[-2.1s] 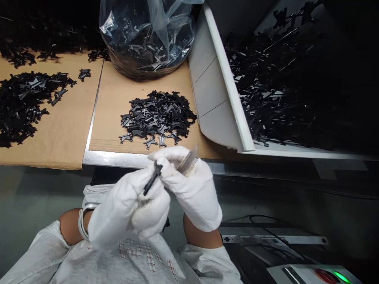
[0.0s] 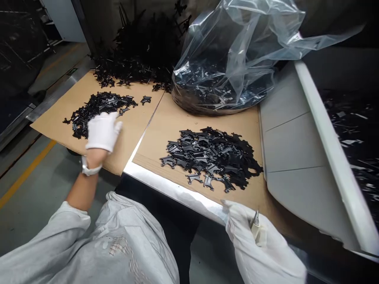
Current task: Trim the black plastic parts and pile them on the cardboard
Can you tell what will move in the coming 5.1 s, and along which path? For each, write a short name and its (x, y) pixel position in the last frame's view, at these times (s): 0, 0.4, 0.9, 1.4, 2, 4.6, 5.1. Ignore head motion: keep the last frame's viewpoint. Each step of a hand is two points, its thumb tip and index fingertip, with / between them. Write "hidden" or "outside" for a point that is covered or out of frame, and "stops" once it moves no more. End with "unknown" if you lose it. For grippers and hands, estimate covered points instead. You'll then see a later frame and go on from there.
small trimming knife: hidden (240, 220) (207, 202) (244, 229) (241, 246) (214, 254) (241, 256)
black plastic part: hidden hidden (154, 142) (206, 197) (206, 216) hidden hidden
left hand: (123, 124)/(118, 119) (112, 122)/(107, 122) (158, 139)/(149, 141) (204, 193)/(202, 195) (211, 203)/(199, 219) unknown

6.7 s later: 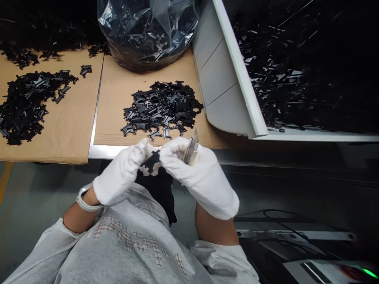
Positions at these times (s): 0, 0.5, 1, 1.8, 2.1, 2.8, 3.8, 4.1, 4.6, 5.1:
small trimming knife: (191, 150) (169, 171) (184, 144) (186, 147) (179, 144) hidden (164, 186) (161, 191) (167, 185) (179, 177)
black plastic part: (151, 163) (154, 165) (141, 148) (117, 125) stops
black plastic part: hidden hidden hidden (61, 101) (81, 109) (153, 152) (164, 177) (165, 181) (162, 182) (157, 173)
left hand: (152, 144)/(157, 166) (152, 149)/(143, 166) (130, 134)/(129, 144) (63, 104)/(58, 106) (82, 111)/(82, 112) (152, 140)/(144, 168) (170, 162)/(158, 191) (170, 168)/(161, 189) (171, 163)/(168, 195) (161, 154)/(148, 192)
right hand: (148, 152)/(160, 158) (159, 169)/(148, 162) (182, 145)/(166, 141) (172, 147)/(169, 143) (161, 145)/(157, 141) unknown

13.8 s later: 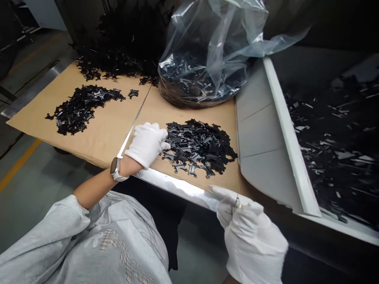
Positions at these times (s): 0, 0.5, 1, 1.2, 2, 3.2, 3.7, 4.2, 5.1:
small trimming knife: (237, 204) (227, 198) (216, 193) (215, 183) (223, 200) (203, 235) (210, 235) (199, 231) (242, 211)
black plastic part: hidden hidden hidden (132, 111) (186, 191) hidden (195, 223) (196, 226) (196, 207)
left hand: (173, 143)/(161, 143) (103, 95)/(99, 97) (101, 87)/(92, 90) (137, 113)/(137, 114) (193, 177)/(174, 203) unknown
right hand: (234, 199)/(218, 193) (224, 197)/(213, 192) (218, 193)/(202, 189) (195, 177)/(186, 172) (219, 213)/(198, 170) (192, 233)/(197, 186) (193, 233)/(207, 184) (188, 232)/(180, 186) (194, 204)/(189, 190)

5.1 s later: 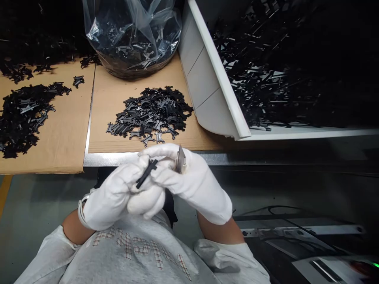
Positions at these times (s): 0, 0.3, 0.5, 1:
small trimming knife: (181, 159) (186, 150) (183, 148) (164, 169)
black plastic part: (147, 174) (149, 174) (150, 170) (148, 163)
right hand: (141, 173)/(141, 160) (145, 163)/(160, 167) (146, 154)/(160, 164) (161, 172)/(144, 159)

